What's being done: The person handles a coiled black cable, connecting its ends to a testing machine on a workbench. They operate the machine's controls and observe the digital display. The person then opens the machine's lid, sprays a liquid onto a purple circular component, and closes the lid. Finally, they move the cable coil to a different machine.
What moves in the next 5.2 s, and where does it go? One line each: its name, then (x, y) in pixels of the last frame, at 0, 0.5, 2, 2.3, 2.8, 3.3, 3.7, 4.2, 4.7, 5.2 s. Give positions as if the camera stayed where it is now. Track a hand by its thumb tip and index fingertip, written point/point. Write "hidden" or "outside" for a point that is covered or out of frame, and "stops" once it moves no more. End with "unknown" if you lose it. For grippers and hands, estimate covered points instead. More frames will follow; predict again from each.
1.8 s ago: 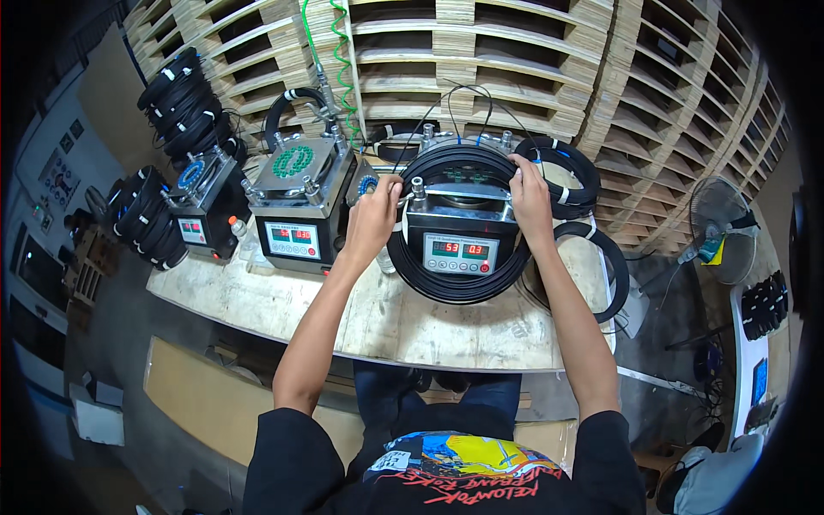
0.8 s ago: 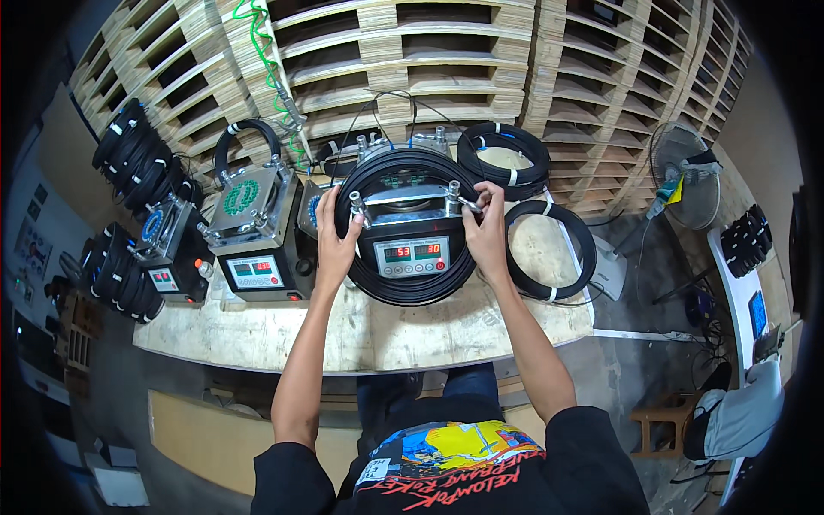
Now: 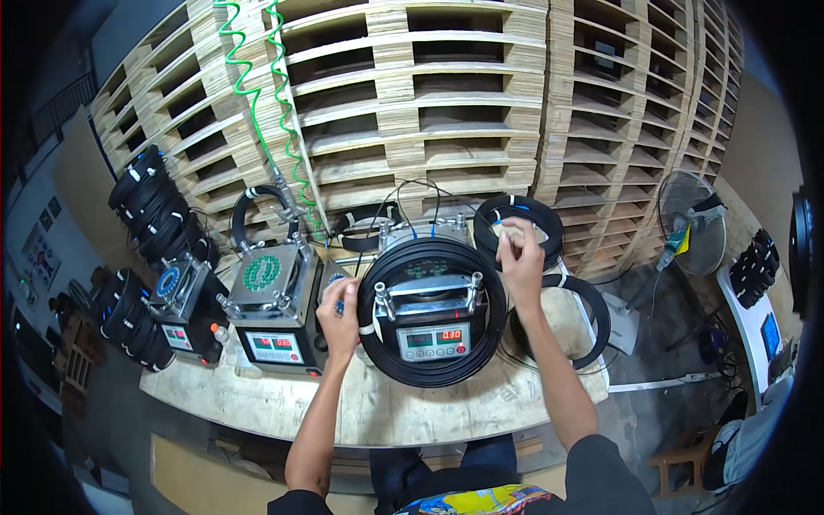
coiled black cable with blue connectors: (431, 312) (430, 311) (432, 309) (430, 309) (429, 309) (426, 312) (422, 326) (439, 443) (444, 430) (445, 430)
left hand: (356, 287)/(358, 280) (376, 228)/(381, 220) (403, 222)/(406, 221) (336, 251)/(345, 224) (344, 323)/(352, 294) (366, 309)/(361, 297) (348, 322)/(344, 307) (382, 430)/(377, 427) (389, 420)/(372, 410) (377, 284)/(373, 274)
right hand: (499, 237)/(499, 230) (456, 225)/(454, 224) (457, 215)/(456, 203) (491, 213)/(490, 214) (506, 283)/(496, 264) (486, 280)/(493, 265) (505, 282)/(508, 266) (491, 405)/(500, 405) (491, 392)/(505, 394) (480, 250)/(476, 257)

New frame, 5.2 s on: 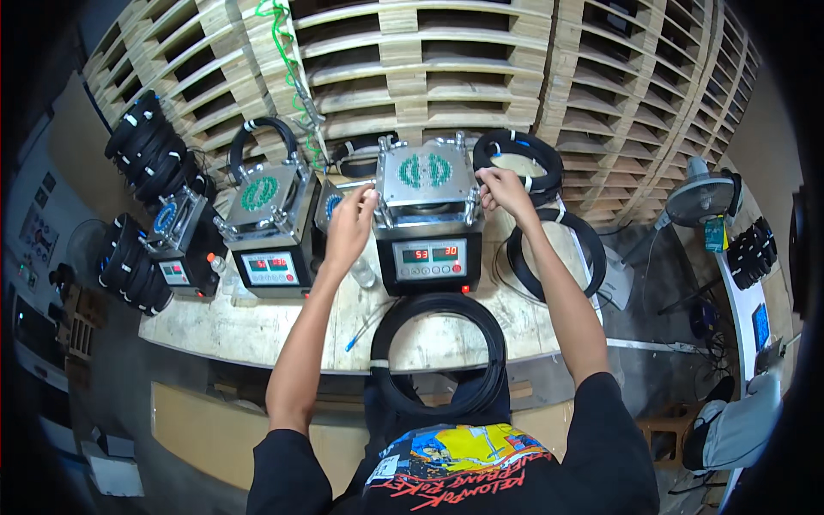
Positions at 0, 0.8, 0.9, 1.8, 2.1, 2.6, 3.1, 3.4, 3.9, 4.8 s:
square metal lid plate with green sockets: (425, 173) (392, 137) (387, 136) (370, 127) stops
metal spray gun on green hose: (306, 135) (306, 135) (306, 135) (284, 103) (292, 99) (300, 98) (367, 140) (374, 147) (423, 126) (338, 132)
left hand: (374, 197)/(370, 189) (379, 165)/(371, 172) (377, 168)/(368, 177) (315, 113)/(311, 101) (324, 99)/(322, 96) (329, 79)/(346, 88) (423, 119)/(433, 117) (353, 148)/(358, 145) (380, 174)/(376, 164) (383, 180)/(368, 173)
right hand: (479, 173)/(474, 181) (402, 109)/(405, 116) (395, 107)/(397, 111) (473, 171)/(463, 156) (475, 172)/(465, 158) (448, 162)/(447, 152) (420, 146)/(410, 142) (426, 158)/(409, 141) (457, 147)/(442, 130) (404, 155)/(389, 137)

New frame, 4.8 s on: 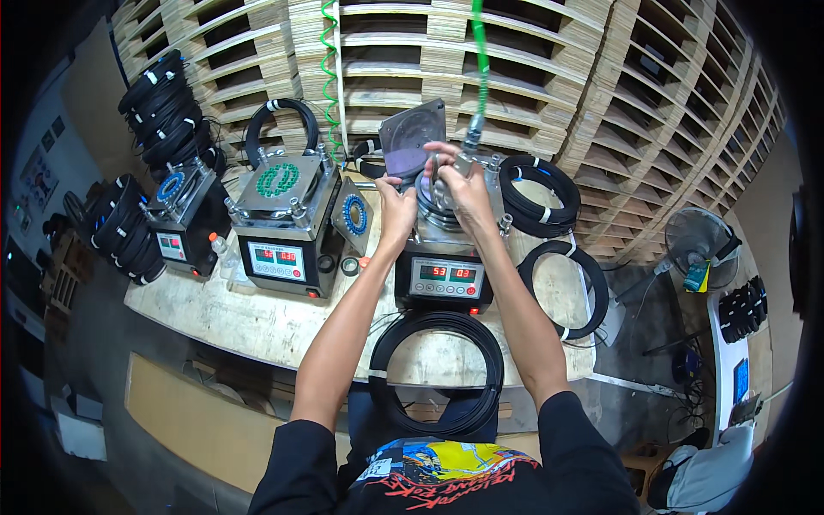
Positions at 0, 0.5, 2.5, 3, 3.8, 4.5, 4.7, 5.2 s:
metal spray gun on green hose: (461, 161) (481, 149) (500, 156) (551, 160) (490, 170) (311, 89) (311, 98) (332, 109)
purple polishing film disc: (435, 191) (435, 191) (403, 135) (454, 190) stops
left hand: (411, 189)/(396, 178) (412, 191)/(396, 174) (426, 166)/(444, 140) (445, 212)/(456, 198) (463, 145)/(475, 131) (322, 48)/(323, 50) (318, 66)/(316, 59) (380, 196)/(370, 171)
right hand: (443, 169)/(431, 148) (467, 152)/(457, 136) (469, 163)/(483, 140) (521, 163)/(534, 138) (453, 188)/(440, 170) (499, 193)/(491, 169) (495, 192)/(486, 169) (502, 189)/(491, 171)

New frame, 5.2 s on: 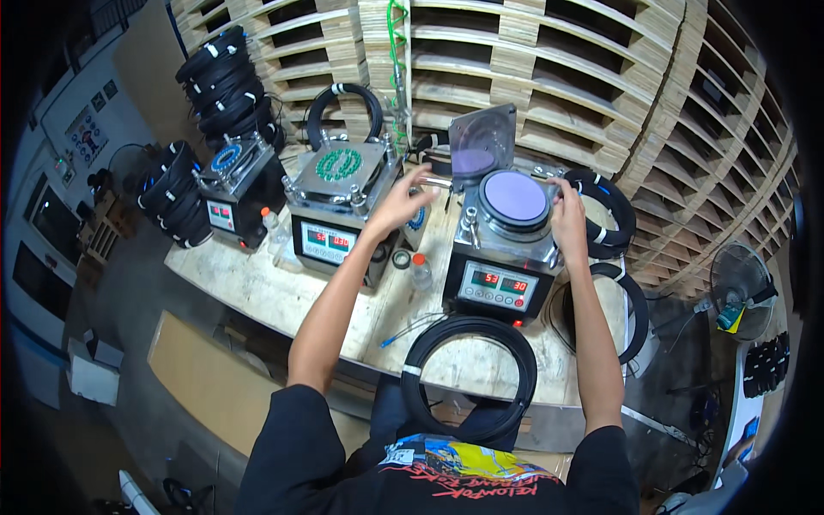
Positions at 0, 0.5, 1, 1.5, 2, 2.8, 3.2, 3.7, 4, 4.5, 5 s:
square metal lid plate with green sockets: (483, 143) (483, 143) (483, 143) (483, 143) (483, 143) (483, 143) (483, 143) (483, 143) (483, 143) (488, 143) (535, 154)
clear bottle with orange cap: (421, 272) (422, 237) (534, 165) (554, 181) (513, 161) (529, 168) (514, 165) (410, 246) (417, 276) stops
left hand: (439, 193)/(430, 166) (430, 247)/(419, 221) (528, 182)/(520, 145) (467, 169)/(468, 143) (469, 186)/(470, 153) (469, 181)/(466, 143) (515, 180)/(503, 151) (424, 248)/(402, 231) (429, 267)/(409, 237) (465, 171)/(466, 166) (493, 186)/(492, 125)
right hand: (561, 202)/(553, 182) (552, 201)/(546, 179) (521, 185)/(534, 147) (565, 185)/(553, 169) (515, 158)/(507, 152) (538, 180)/(537, 156) (508, 194)/(514, 152) (538, 192)/(536, 171) (542, 192)/(540, 176) (538, 178)/(535, 169) (565, 156)/(554, 152)

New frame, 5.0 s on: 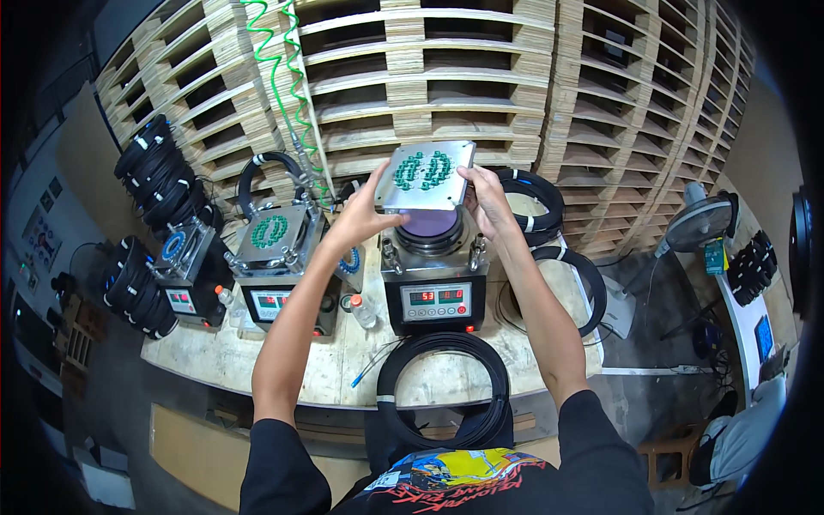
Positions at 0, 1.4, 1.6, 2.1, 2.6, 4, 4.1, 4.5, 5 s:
coiled black cable with blue connectors: (443, 391) (443, 391) (443, 391) (443, 391) (443, 391) (438, 402) (429, 399) (341, 381) (251, 274)
square metal lid plate with green sockets: (424, 175) (432, 218) stops
left hand: (404, 214)/(390, 160) (390, 237)/(378, 212) (400, 260)/(376, 215) (417, 201)/(408, 172) (416, 188)/(414, 171) (392, 379)/(379, 367) (383, 386)/(370, 374) (294, 366)/(282, 352) (224, 254)/(224, 243)
right hand: (461, 166)/(453, 166) (480, 224)/(477, 213) (477, 259)/(478, 223) (456, 193)/(460, 171) (451, 188)/(450, 178) (470, 363)/(471, 341) (459, 363)/(461, 341) (393, 346)/(392, 322) (291, 244)/(299, 212)

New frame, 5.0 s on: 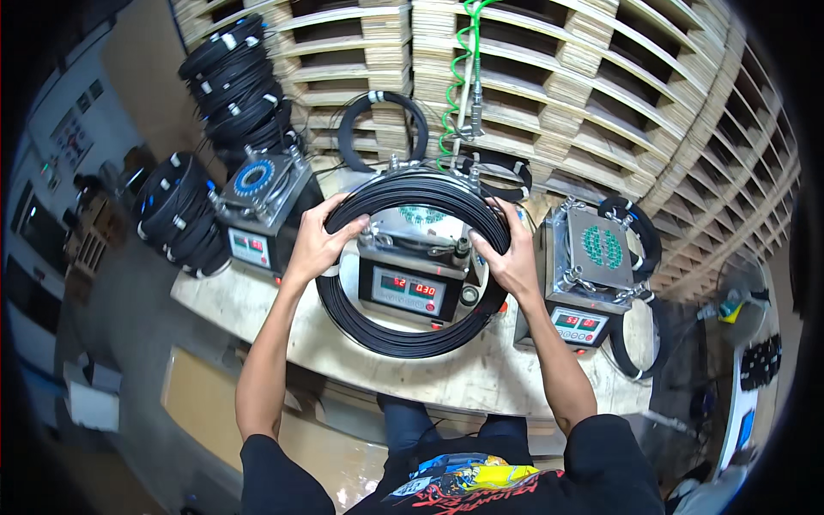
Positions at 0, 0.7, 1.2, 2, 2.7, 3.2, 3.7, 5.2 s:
coiled black cable with blue connectors: (413, 264) (409, 246) (414, 254) (405, 260) (387, 269) (381, 273) (388, 261) (409, 249)
left hand: (367, 222)/(361, 204) (393, 198)/(390, 179) (390, 205)/(388, 179) (379, 162)/(388, 168) (389, 95)/(390, 77) (363, 57)/(378, 39) (437, 55)/(436, 53) (406, 159)/(411, 162)
right hand: (474, 238)/(489, 201) (478, 222)/(491, 216) (502, 194)/(508, 179) (408, 174)/(418, 159) (464, 91)/(465, 76) (505, 58)/(495, 37) (459, 40)/(445, 47) (450, 179)/(448, 176)

